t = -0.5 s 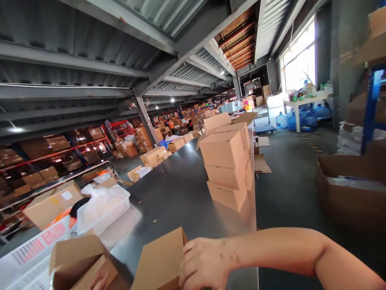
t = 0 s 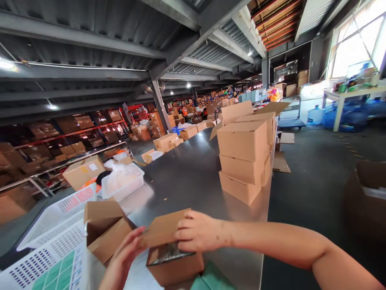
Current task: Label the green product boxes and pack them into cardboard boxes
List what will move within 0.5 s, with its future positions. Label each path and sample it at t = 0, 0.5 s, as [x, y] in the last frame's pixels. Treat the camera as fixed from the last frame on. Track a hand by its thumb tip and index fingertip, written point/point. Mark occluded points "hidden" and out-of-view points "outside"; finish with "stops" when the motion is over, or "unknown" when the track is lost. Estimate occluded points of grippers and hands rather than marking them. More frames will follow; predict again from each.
left hand: [137, 235]/[141, 229] [168, 215]/[164, 208]
right hand: [182, 243]/[182, 244] [180, 211]/[184, 206]

